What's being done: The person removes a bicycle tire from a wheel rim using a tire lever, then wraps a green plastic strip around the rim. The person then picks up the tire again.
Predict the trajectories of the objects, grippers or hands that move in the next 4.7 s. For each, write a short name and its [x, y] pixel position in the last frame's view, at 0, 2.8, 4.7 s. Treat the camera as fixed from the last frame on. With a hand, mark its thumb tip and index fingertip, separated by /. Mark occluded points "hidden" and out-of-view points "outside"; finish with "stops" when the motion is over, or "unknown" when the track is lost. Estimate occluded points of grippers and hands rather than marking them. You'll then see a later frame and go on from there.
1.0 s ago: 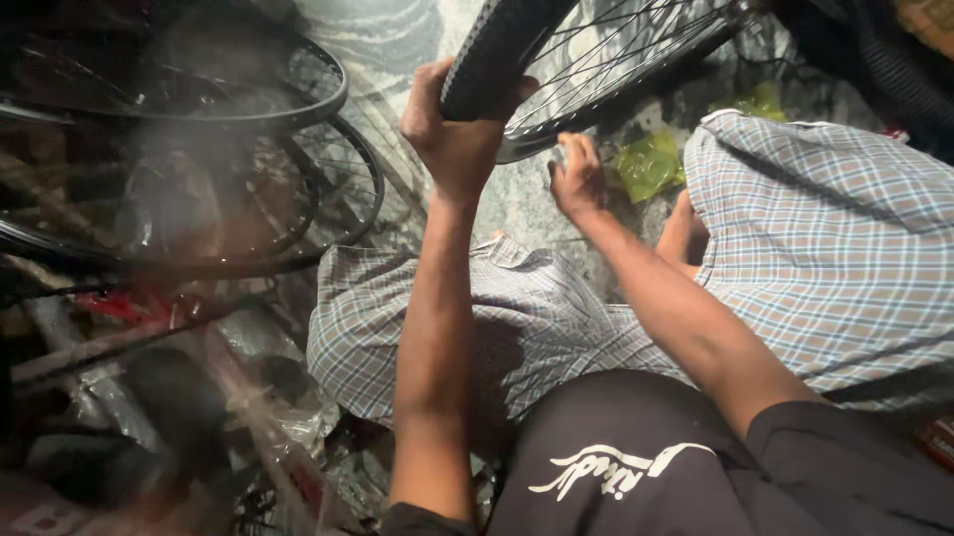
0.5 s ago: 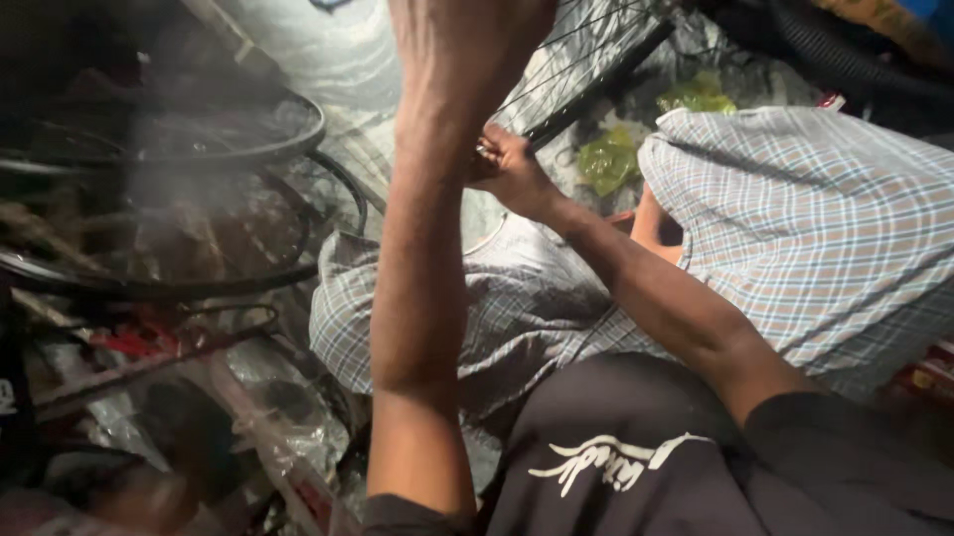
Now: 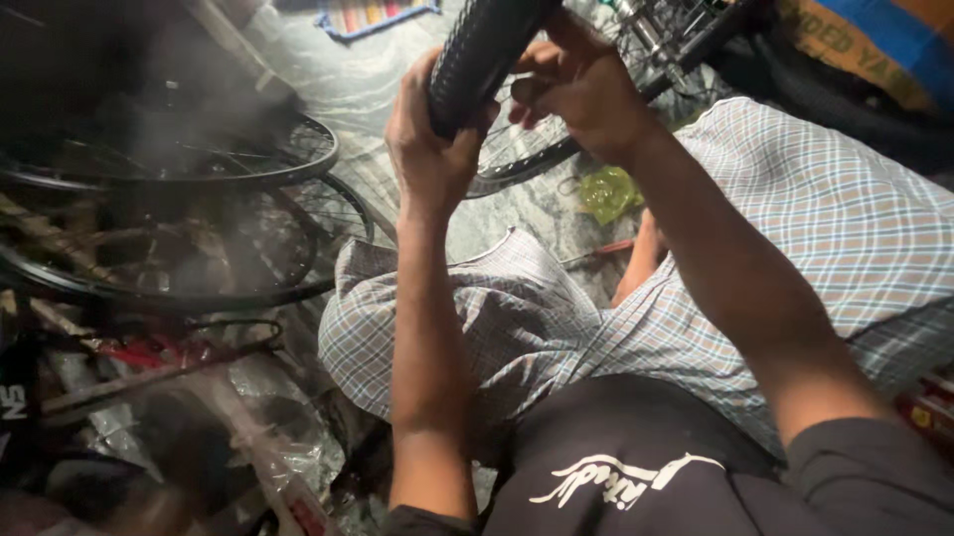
bicycle wheel with black tire: [581, 67] outside outside
left hand: [487, 102]/[436, 48] outside outside
right hand: [521, 98]/[512, 11] outside outside

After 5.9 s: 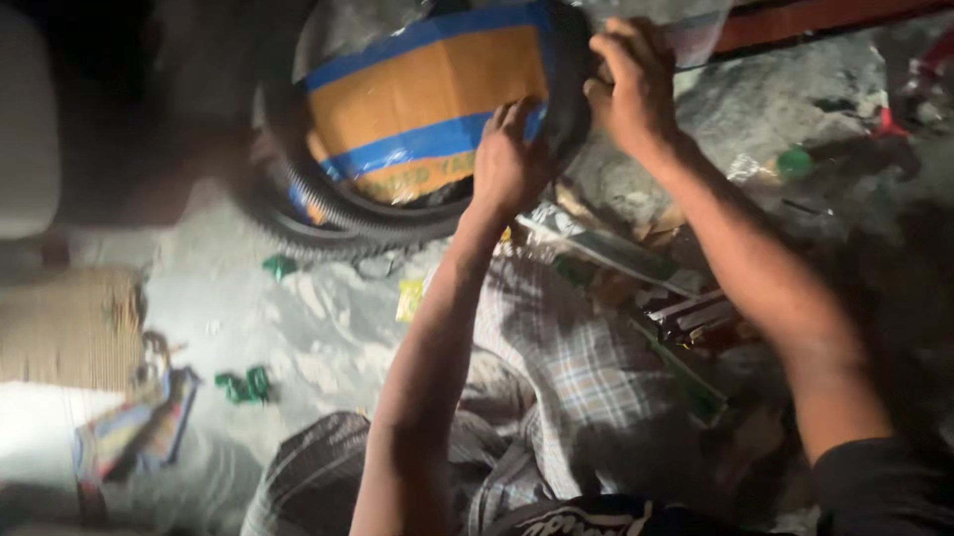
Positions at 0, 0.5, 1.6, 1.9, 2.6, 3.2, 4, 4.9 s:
green plastic rim strip: [243, 386] [243, 386] [243, 386] [268, 355] [155, 506] outside outside outside
left hand: [542, 142]/[529, 96] [324, 341]/[297, 331] [251, 486]/[234, 450] [262, 481]/[236, 455] [203, 491]/[188, 478] outside/[205, 512] [226, 518]/[208, 496] [195, 528]/[222, 518]
right hand: [593, 81]/[593, 43] [349, 347]/[321, 331] [306, 362]/[287, 353] [326, 352]/[313, 348] [162, 445]/[160, 443] outside [188, 519]/[163, 534] [197, 523]/outside

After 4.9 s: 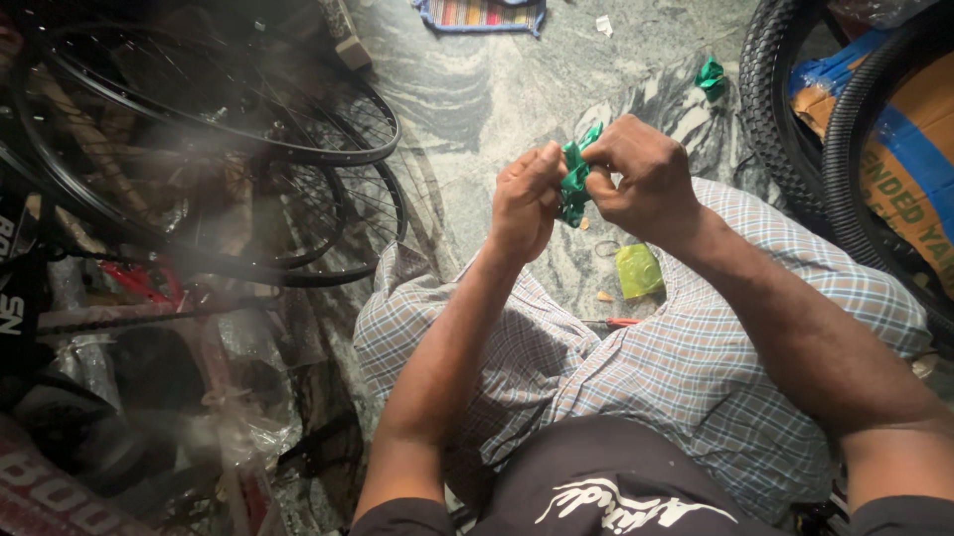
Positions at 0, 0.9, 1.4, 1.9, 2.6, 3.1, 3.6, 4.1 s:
green plastic rim strip: [574, 179] [538, 176] [490, 145] [565, 149] [627, 135] [642, 98] [634, 97] [702, 144]
left hand: [547, 150]/[559, 171] [517, 136]/[519, 140] [475, 126]/[473, 110] [524, 128]/[543, 120] [447, 132]/[443, 130] [361, 109]/[366, 111] [269, 111]/[319, 95] [441, 103]/[430, 96]
right hand: [598, 162]/[590, 159] [587, 222]/[583, 228] [651, 146]/[651, 144] [583, 173]/[594, 158] [767, 42]/[772, 35] unknown

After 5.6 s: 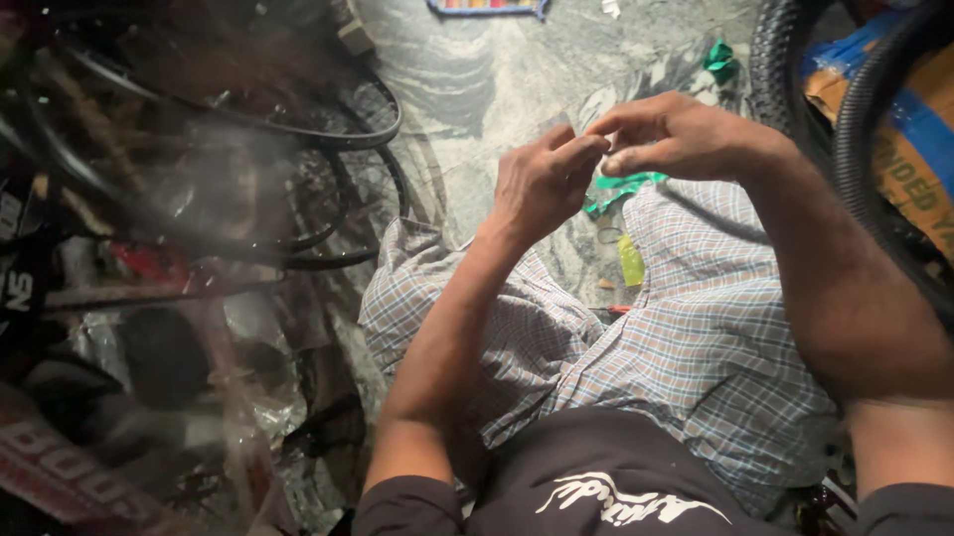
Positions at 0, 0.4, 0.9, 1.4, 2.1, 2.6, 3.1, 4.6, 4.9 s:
green plastic rim strip: [622, 185] [570, 170] [527, 162] [557, 152] [539, 161] [536, 167] [557, 115] [838, 73] [661, 148]
bare black spoked wheel rim: [224, 67] [224, 67] [224, 67] [235, 63] [271, 80] [322, 71] [413, 86] [523, 113] [562, 104]
left hand: [597, 159]/[603, 148] [523, 126]/[513, 129] [510, 126]/[488, 118] [229, 70]/[202, 94] [269, 87]/[223, 82] [351, 102]/[300, 80] [548, 165]/[530, 162] [444, 10]/outside [501, 44]/outside
right hand: [611, 166]/[588, 144] [558, 149]/[539, 129] [541, 116]/[533, 117] [583, 100]/[570, 100] [561, 103]/[551, 105] [558, 104]/[549, 105] [565, 69]/[561, 71] [864, 23]/[859, 35] [691, 151]/[689, 146]

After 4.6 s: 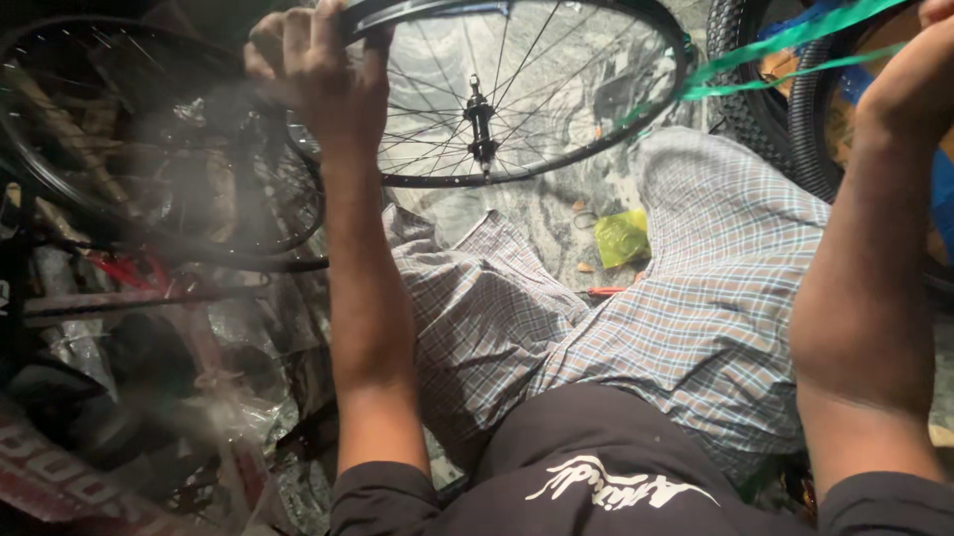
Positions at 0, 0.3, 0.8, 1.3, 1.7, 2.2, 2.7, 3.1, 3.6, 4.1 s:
green plastic rim strip: [775, 52] [611, 135] [571, 161] [564, 164] [570, 206] [609, 185] [621, 176] [587, 148] [566, 153] [561, 146]
bare black spoked wheel rim: [480, 112] [517, 100] [540, 98] [572, 120] [559, 146] [556, 152] [565, 148] [563, 160] [543, 169] [539, 165]
left hand: [392, 18]/outside [450, 47]/outside [463, 84]/[441, 39] [461, 144]/[436, 126] [591, 109]/[574, 81] [519, 152]/[490, 112] [611, 171]/[597, 152] [544, 149]/[503, 171] [513, 154]/[471, 176] [518, 143]/[482, 168]
right hand: [792, 3]/[789, 15] [639, 136]/[638, 132] [579, 139]/[574, 135] [572, 158]/[568, 149] [606, 202]/[602, 186] [651, 174]/[637, 153] [630, 148]/[624, 135] [638, 136]/[632, 124] [612, 134]/[627, 124] [613, 132]/[605, 128]

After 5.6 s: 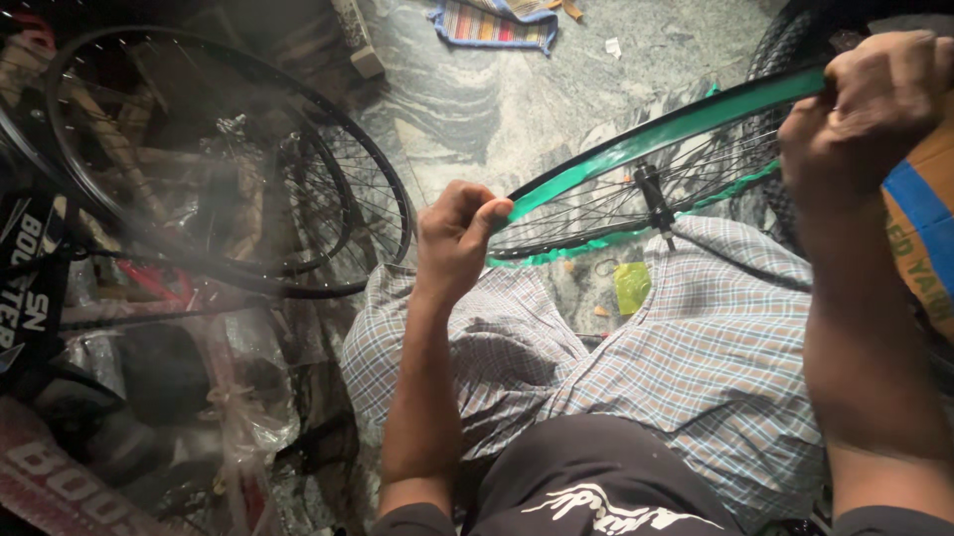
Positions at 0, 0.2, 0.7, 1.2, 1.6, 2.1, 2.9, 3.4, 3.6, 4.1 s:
green plastic rim strip: [663, 134] [670, 113] [675, 103] [674, 112] [673, 89] [674, 105] [665, 124] [665, 116] [673, 144] [653, 86]
bare black spoked wheel rim: [653, 191] [663, 177] [677, 170] [641, 179] [657, 164] [668, 158] [702, 149] [705, 148] [704, 164] [675, 144]
left hand: [505, 199]/[491, 205] [493, 185]/[484, 192] [479, 190]/[490, 225] [485, 169]/[475, 202] [478, 169]/[471, 205] [490, 167]/[486, 202] [510, 206]/[512, 191] [496, 184]/[503, 171] [504, 173]/[515, 182] [482, 191]/[508, 217]
right hand: [831, 97]/[836, 100] [871, 82]/[864, 70] [894, 70]/[887, 60] [865, 112]/[882, 102] [862, 109]/[914, 83] [857, 105]/[873, 92] [815, 123]/[816, 119] [813, 128]/[810, 127] [816, 130]/[812, 130] [818, 120]/[811, 122]

